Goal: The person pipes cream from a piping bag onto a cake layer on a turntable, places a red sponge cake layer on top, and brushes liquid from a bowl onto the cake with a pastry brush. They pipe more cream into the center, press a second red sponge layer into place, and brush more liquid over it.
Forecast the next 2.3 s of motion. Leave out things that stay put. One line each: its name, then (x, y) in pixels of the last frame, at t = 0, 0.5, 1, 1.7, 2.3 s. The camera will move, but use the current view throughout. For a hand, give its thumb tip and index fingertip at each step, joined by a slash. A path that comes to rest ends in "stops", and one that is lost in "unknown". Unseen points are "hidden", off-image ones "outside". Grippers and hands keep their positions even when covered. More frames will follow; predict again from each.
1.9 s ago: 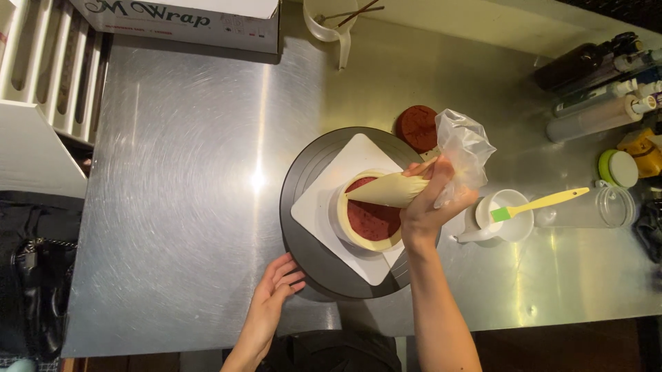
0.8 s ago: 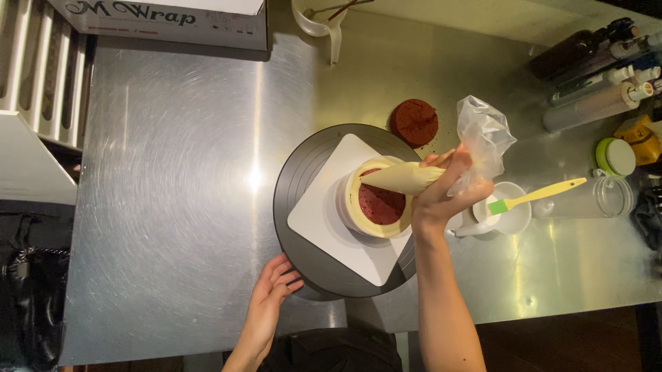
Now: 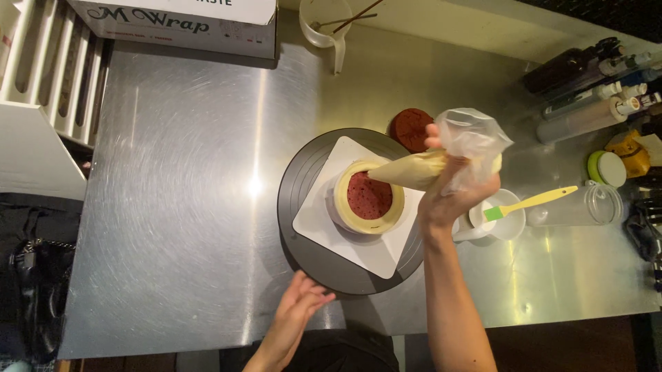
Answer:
piping bag of cream: (440, 165) (416, 159) (439, 175) (399, 172) (429, 177)
left hand: (319, 293)/(324, 265) (295, 278)/(299, 256) (294, 277)/(299, 255) stops
right hand: (468, 147)/(460, 139) (428, 139)/(418, 138) (442, 157)/(446, 155) (405, 151)/(399, 157) (432, 154)/(430, 167)

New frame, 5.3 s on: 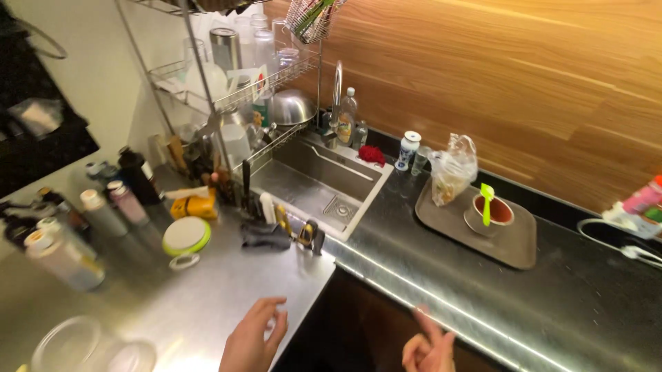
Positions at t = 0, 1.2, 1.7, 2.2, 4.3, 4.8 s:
clear ribbed glass: hidden (243, 62) (313, 92) (357, 338) outside outside
left hand: (286, 320)/(278, 324) (252, 78)/(243, 50) (314, 105)/(317, 86) (323, 362)/(301, 324) unknown

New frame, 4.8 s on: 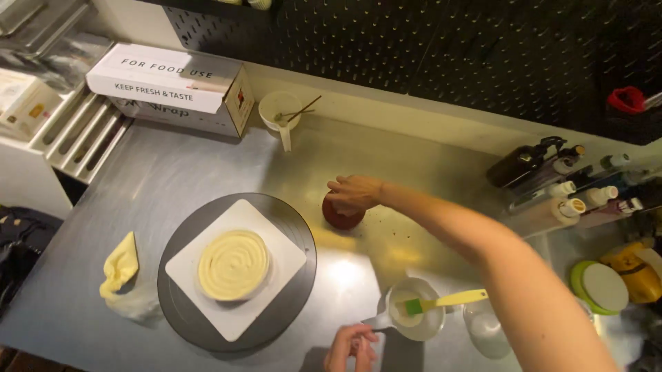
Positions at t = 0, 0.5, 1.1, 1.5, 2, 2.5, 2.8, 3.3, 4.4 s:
red sponge cake layer: (342, 210) (355, 300) (342, 332) (330, 325) (328, 336) (336, 324) (338, 319) (339, 331) (364, 365)
clear ribbed glass: (345, 200) (377, 296) (396, 327) (328, 337) (317, 332) (323, 322) (334, 326) (418, 272) (383, 245)
small red sponge disc: hidden hidden hidden hidden hidden hidden hidden (414, 240) (394, 236)
left hand: (362, 340)/(364, 329) (337, 306)/(329, 302) (324, 329)/(328, 316) (307, 332)/(297, 318) (321, 337)/(317, 325) (323, 330)/(318, 320) (319, 327)/(310, 321) (349, 371)/(347, 349) outside
right hand: (343, 216)/(338, 203) (372, 294)/(374, 270) (414, 309)/(414, 301) (332, 335)/(343, 314) (316, 327)/(327, 309) (329, 327)/(327, 305) (341, 339)/(336, 317) (442, 278)/(406, 278) (399, 333)/(380, 324)

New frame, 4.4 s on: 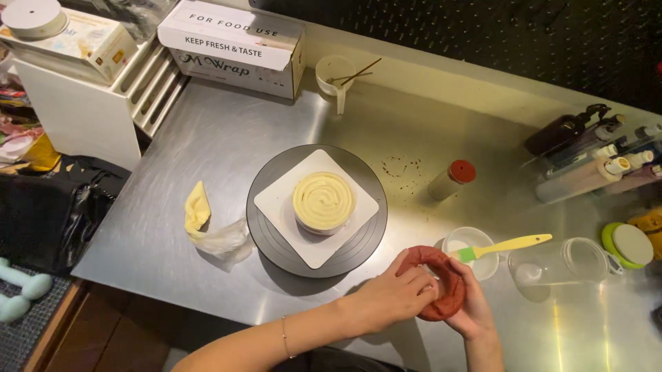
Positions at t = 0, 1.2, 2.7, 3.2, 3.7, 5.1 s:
red sponge cake layer: (430, 283) (427, 263) (335, 180) (330, 192) (329, 189) (327, 185)
left hand: (409, 304)/(431, 292) (266, 279)/(272, 268) (309, 174)/(308, 169) (308, 182)/(305, 179) (310, 181)/(303, 174) (320, 233)/(318, 209)
right hand: (457, 261)/(437, 256) (455, 268)/(450, 250) (357, 188)/(364, 182) (351, 199)/(361, 190) (348, 197)/(357, 182) (332, 229)/(330, 213)

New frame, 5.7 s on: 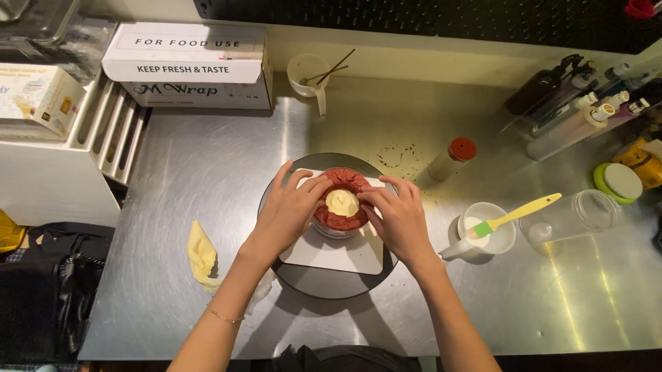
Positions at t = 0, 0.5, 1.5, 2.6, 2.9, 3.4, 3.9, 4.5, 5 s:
white bowl with handle: (487, 228) (487, 228) (487, 228) (487, 228) (487, 228) (487, 231) (484, 249) (250, 242) (229, 221)
yellow and green pastry brush: (514, 215) (514, 215) (514, 215) (514, 215) (514, 215) (490, 211) (508, 199) (356, 127) (370, 137)
left hand: (317, 201)/(328, 181) (317, 188)/(322, 180) (335, 213)/(331, 187) (324, 212)/(329, 179) (330, 202)/(330, 168) (472, 260)/(454, 250) (485, 289)/(449, 278) (267, 292)/(242, 286) (241, 269)/(220, 265)
right hand: (364, 208)/(362, 197) (370, 199)/(365, 183) (352, 210)/(353, 183) (354, 208)/(349, 188) (354, 202)/(351, 184) (494, 210)/(485, 203) (513, 204)/(498, 204) (357, 105)/(353, 123) (365, 124)/(359, 136)

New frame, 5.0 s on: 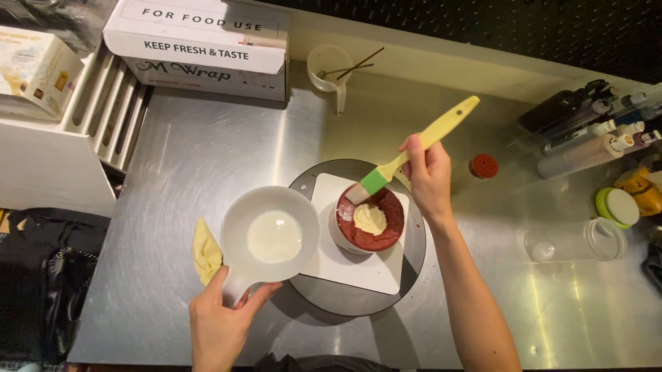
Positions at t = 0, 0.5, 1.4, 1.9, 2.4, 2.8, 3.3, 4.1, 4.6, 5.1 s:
white bowl with handle: (270, 234) (274, 233) (281, 235) (331, 235) (276, 222) (270, 227) (270, 227) (336, 227) (319, 229) (284, 228)
yellow and green pastry brush: (412, 152) (435, 179) (487, 241) (406, 236) (436, 234) (434, 244) (434, 210) (406, 197) (479, 185) (443, 196)
left hand: (274, 282)/(250, 275) (279, 283)/(256, 277) (281, 283)/(259, 273) (330, 287)/(297, 278) (285, 269)/(259, 268) (278, 274)/(252, 275) (279, 274)/(255, 271) (334, 278)/(302, 275) (322, 279)/(292, 277) (292, 276)/(266, 271)
right hand: (414, 140)/(404, 150) (432, 170)/(426, 175) (492, 232)/(479, 231) (382, 226)/(380, 226) (445, 223)/(433, 228) (436, 229)/(423, 237) (427, 201)/(423, 214) (397, 193)/(390, 205) (498, 165)/(479, 180) (440, 185)/(433, 197)

